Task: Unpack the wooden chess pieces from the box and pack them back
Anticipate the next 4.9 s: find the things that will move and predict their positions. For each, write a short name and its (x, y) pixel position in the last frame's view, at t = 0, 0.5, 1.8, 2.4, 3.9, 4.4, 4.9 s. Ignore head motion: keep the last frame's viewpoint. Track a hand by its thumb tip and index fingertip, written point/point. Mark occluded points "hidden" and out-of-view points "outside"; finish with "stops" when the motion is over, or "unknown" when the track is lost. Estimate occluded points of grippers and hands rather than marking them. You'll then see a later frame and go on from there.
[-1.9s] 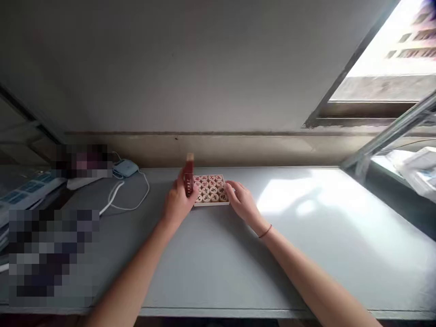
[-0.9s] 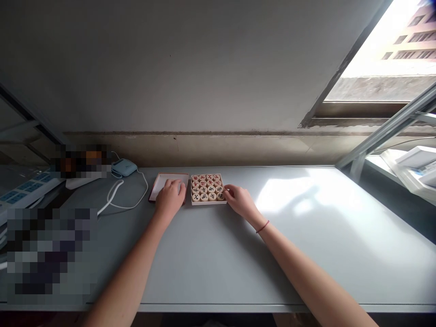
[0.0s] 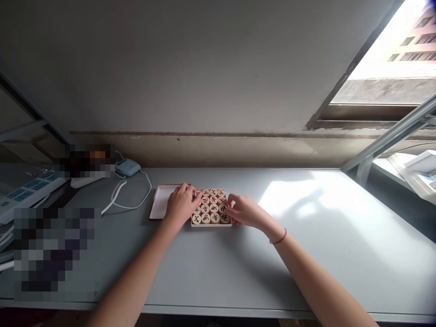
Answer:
round wooden chess piece: hidden (201, 192) (240, 185) (233, 175) stops
round wooden chess piece: hidden hidden hidden (211, 192) (237, 175) (238, 175) (234, 175)
left hand: (198, 194)/(195, 194) (211, 191)/(207, 190) (197, 193)/(198, 195) (215, 190)/(213, 192) (195, 190)/(199, 192) stops
right hand: (229, 211)/(229, 210) (221, 200)/(217, 186) (240, 190)/(239, 187) (216, 201)/(211, 194) (238, 179)/(237, 176) (238, 179)/(238, 177) (235, 178)/(234, 175)

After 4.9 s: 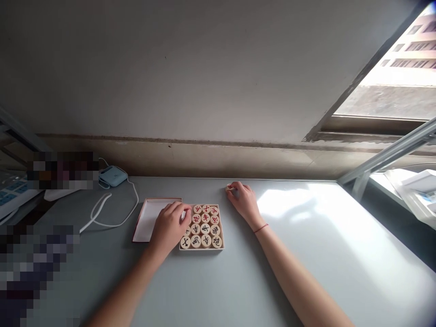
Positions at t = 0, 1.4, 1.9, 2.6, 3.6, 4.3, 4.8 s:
round wooden chess piece: hidden hidden (211, 215) (238, 195) hidden (235, 191) (235, 191)
round wooden chess piece: hidden hidden (206, 214) (196, 206) (237, 189) stops
left hand: (187, 210)/(191, 213) (200, 210)/(200, 211) (206, 216)/(207, 213) (200, 211)/(197, 199) (198, 217)/(194, 195) (199, 209)/(198, 217) (208, 209)/(205, 212)
right hand: (230, 191)/(229, 188) (216, 214)/(215, 207) (215, 220)/(211, 212) (240, 201)/(238, 193) (237, 192)/(237, 190) (223, 204)/(223, 199) (221, 211)/(219, 205)

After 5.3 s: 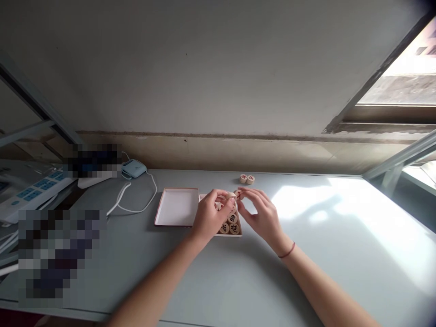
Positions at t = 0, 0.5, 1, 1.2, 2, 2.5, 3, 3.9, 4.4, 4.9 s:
round wooden chess piece: (238, 194) (259, 184) stops
round wooden chess piece: (231, 196) (225, 192) (232, 199) (257, 183) (260, 180) stops
round wooden chess piece: hidden hidden hidden hidden hidden hidden hidden (222, 191) (238, 200) (268, 184)
left hand: (233, 199)/(230, 199) (227, 198)/(226, 188) (231, 204)/(234, 195) (231, 205)/(232, 191) (211, 201)/(215, 189) (215, 199)/(218, 193) (231, 199)/(228, 204) (223, 197)/(225, 189) (236, 207)/(239, 196) (208, 193)/(212, 191)
right hand: (241, 202)/(238, 195) (260, 186)/(259, 187) (235, 201)/(234, 198) (257, 184)/(257, 183) (260, 184)/(257, 180) (257, 184)/(258, 180) (239, 198)/(237, 196) (267, 187)/(268, 190) (238, 200)/(239, 196) (266, 188)/(263, 185)

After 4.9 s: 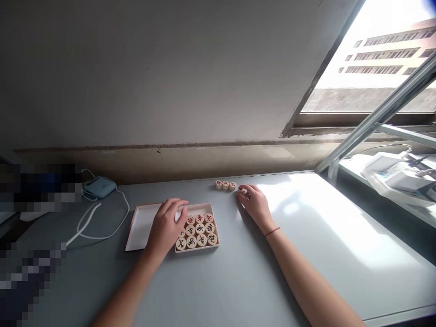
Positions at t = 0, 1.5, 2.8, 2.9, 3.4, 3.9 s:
round wooden chess piece: hidden hidden hidden hidden (205, 213) (223, 200)
left hand: (184, 207)/(188, 204) (185, 212)/(190, 213) (182, 219)/(181, 221) (182, 217)/(183, 219) (190, 213)/(192, 214) (181, 218)/(182, 222)
right hand: (241, 193)/(238, 190) (241, 190)/(241, 186) (216, 206)/(214, 202) (217, 205)/(214, 202) (207, 215)/(202, 214) (223, 202)/(223, 204)

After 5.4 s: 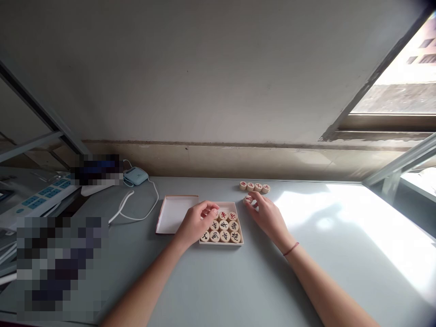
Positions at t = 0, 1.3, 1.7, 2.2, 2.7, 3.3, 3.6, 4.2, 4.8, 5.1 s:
round wooden chess piece: (249, 198) (245, 190) stops
round wooden chess piece: hidden hidden hidden hidden (247, 197) (252, 201) (254, 204) (256, 205) (254, 201) (254, 199)
round wooden chess piece: hidden hidden hidden hidden (211, 200) (222, 210) (224, 213) (256, 201) (253, 193) (252, 193)
left hand: (216, 209)/(219, 211) (211, 206)/(214, 209) (212, 211)/(213, 210) (215, 212)/(214, 212) (213, 203)/(211, 200) (223, 215)/(224, 206) (227, 218)/(229, 209) (218, 213)/(223, 206) (213, 211)/(218, 207) (218, 213)/(218, 218)
right hand: (248, 202)/(247, 197) (246, 196)/(245, 193) (246, 195)/(245, 190) (233, 209)/(231, 200) (246, 200)/(244, 198) (236, 208)/(236, 205) (227, 215)/(226, 213) (256, 205)/(255, 203) (256, 197)/(253, 193) (244, 202)/(243, 201)

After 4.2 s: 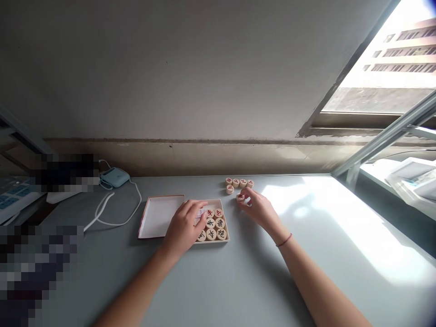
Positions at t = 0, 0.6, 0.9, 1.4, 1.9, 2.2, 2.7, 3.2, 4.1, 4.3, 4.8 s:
round wooden chess piece: hidden hidden hidden hidden (213, 207) (250, 190) (252, 203) (245, 194) (244, 194) (244, 194) hidden
round wooden chess piece: hidden hidden hidden hidden (208, 206) (197, 199) (196, 200) (197, 201) (249, 190) stops
left hand: (204, 212)/(209, 205) (199, 210)/(204, 206) (205, 212)/(204, 217) (209, 212)/(208, 213) (210, 207)/(210, 207) (199, 203)/(199, 197) (201, 203)/(198, 195) (203, 205)/(200, 196) (210, 216)/(215, 203) (209, 215)/(215, 205) (209, 216)/(216, 207)
right hand: (241, 201)/(240, 199) (241, 194)/(239, 189) (229, 199)/(229, 198) (222, 207)/(220, 206) (217, 213)/(213, 205) (248, 192)/(250, 191) (252, 203)/(255, 204) (247, 196)/(247, 199) (245, 191)/(245, 187) (247, 194)/(246, 192) (247, 194)/(245, 189)

